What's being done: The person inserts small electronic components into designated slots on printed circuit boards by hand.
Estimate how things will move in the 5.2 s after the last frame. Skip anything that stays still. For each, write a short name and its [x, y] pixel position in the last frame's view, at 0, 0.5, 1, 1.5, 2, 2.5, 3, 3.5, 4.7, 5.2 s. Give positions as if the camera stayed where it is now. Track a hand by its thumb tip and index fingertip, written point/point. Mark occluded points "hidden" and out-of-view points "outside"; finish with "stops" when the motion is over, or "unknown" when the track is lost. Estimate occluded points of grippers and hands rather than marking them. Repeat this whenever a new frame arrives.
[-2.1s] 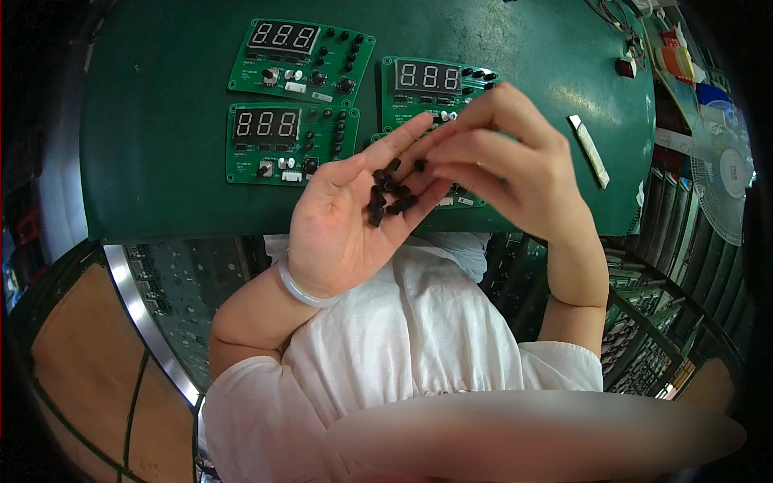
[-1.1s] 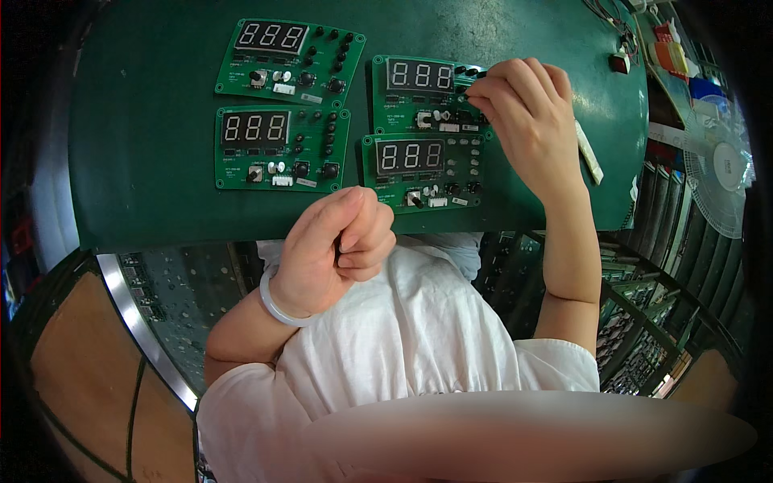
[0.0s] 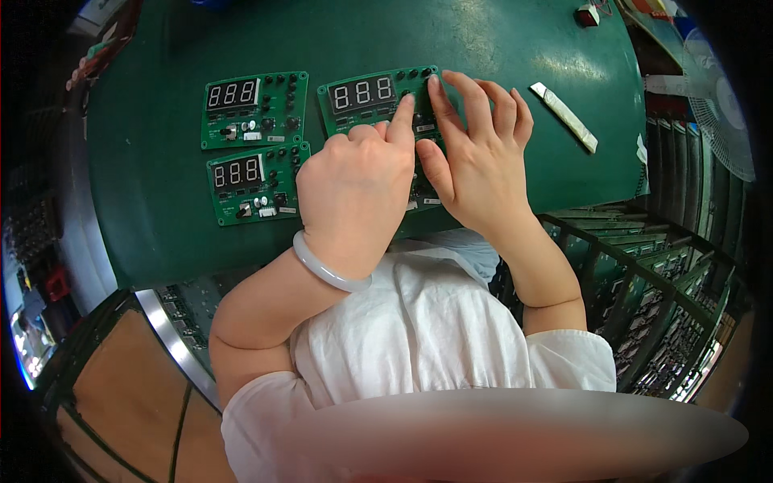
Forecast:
handful of small black caps: hidden hidden hidden hidden [366, 202] [428, 241] [441, 250] [437, 252] [448, 255] [436, 251]
left hand: [381, 139]/[403, 109] [375, 130]/[395, 104] [370, 139]/[398, 99] [387, 136]/[395, 99] [351, 145]/[385, 157] [410, 195]/[473, 182] [443, 222]/[482, 198] [439, 229]/[474, 190] [436, 215]/[483, 212] [427, 219]/[479, 203]
right hand: [421, 147]/[438, 91] [418, 139]/[436, 85] [407, 124]/[423, 73] [416, 120]/[408, 74] [462, 159]/[449, 100] [476, 239]/[482, 232] [473, 240]/[480, 231] [459, 246]/[461, 234] [472, 259]/[462, 232] [477, 242]/[479, 227]

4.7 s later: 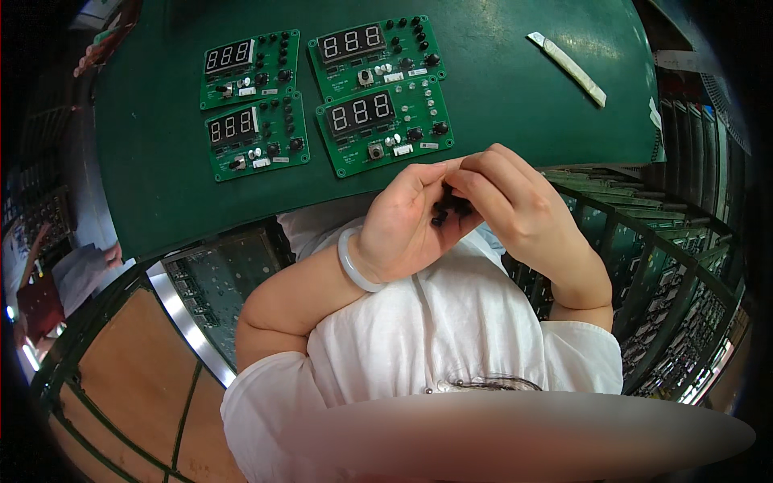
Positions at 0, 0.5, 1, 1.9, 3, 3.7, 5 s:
handful of small black caps: [449, 205] [437, 202] [432, 216] hidden hidden hidden hidden
small black cap: hidden [461, 176] [443, 116] [413, 73] hidden hidden hidden
left hand: [435, 163]/[486, 160] [426, 168]/[481, 151] [440, 185]/[467, 173] [357, 135]/[361, 150] [397, 96]/[393, 90] [410, 104]/[386, 100] [379, 134]/[400, 114]
right hand: [476, 211]/[462, 179] [481, 192]/[480, 172] [460, 124]/[460, 110] [429, 72]/[422, 64] [437, 80]/[436, 71] [433, 83]/[443, 70] [424, 95]/[420, 91]

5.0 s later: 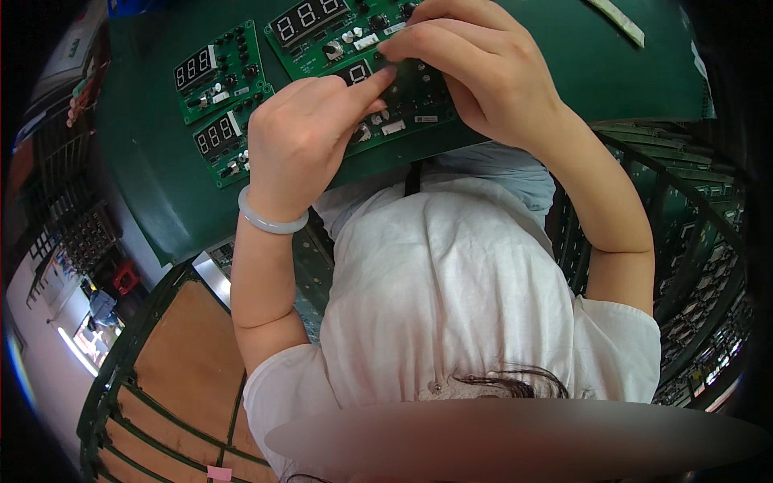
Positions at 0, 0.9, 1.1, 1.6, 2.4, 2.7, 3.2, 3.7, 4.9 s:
handful of small black caps: hidden hidden hidden [296, 129] [435, 175] [440, 185] [449, 184] [455, 187] hidden
left hand: [371, 107]/[389, 79] [354, 111]/[386, 80] [354, 115]/[384, 86] [272, 72]/[316, 80] [385, 120]/[478, 105] [400, 136]/[489, 116] [417, 140]/[485, 116] [421, 142]/[489, 117] [416, 135]/[424, 96]
right hand: [410, 53]/[398, 51] [458, 44]/[429, 34] [448, 48]/[416, 34] [460, 56]/[418, 26] [489, 179]/[482, 159] [499, 188]/[479, 160] [475, 185]/[452, 157] [485, 191]/[476, 173] [453, 54]/[455, 44]

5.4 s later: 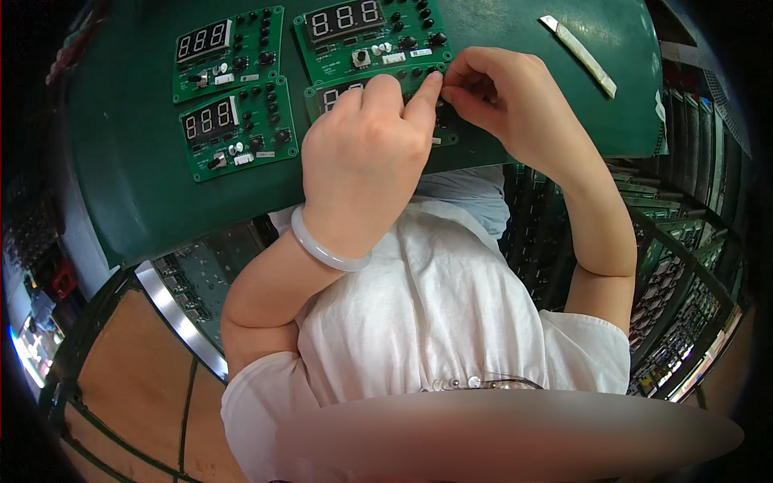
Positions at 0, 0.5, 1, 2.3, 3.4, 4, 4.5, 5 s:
left hand: [411, 117]/[429, 88] [390, 123]/[427, 93] [355, 137]/[380, 109] [371, 143]/[408, 110] [369, 147]/[402, 101] [366, 162]/[415, 116] [367, 157]/[406, 111] [365, 158]/[402, 104]
right hand: [458, 98]/[456, 85] [458, 111]/[453, 93] [451, 106]/[456, 91] [442, 145]/[445, 94] [446, 131]/[437, 83] [447, 148]/[443, 105] [450, 137]/[447, 98] [442, 133]/[432, 97]

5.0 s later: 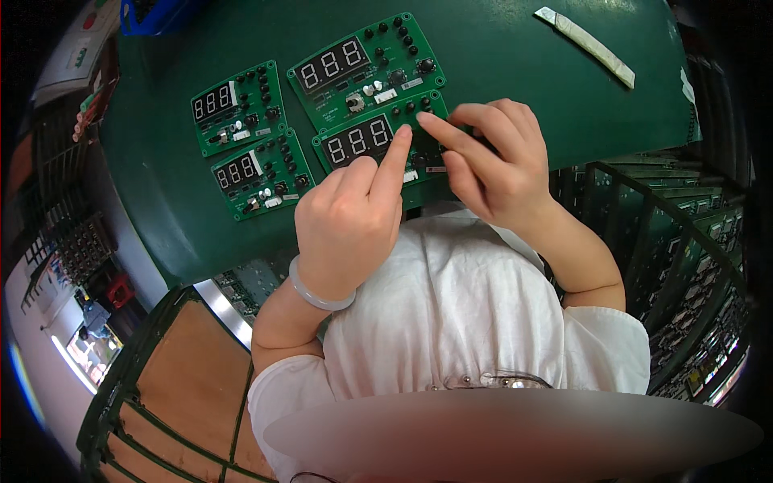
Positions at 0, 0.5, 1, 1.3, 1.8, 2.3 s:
left hand: [382, 186]/[407, 132] [385, 182]/[412, 131] [384, 186]/[414, 146] [282, 183]/[290, 155] outside outside
right hand: [452, 154]/[434, 121] [465, 154]/[449, 120] [429, 160]/[415, 102] [437, 151]/[419, 91] [437, 118]/[434, 64] [454, 91]/[455, 44]

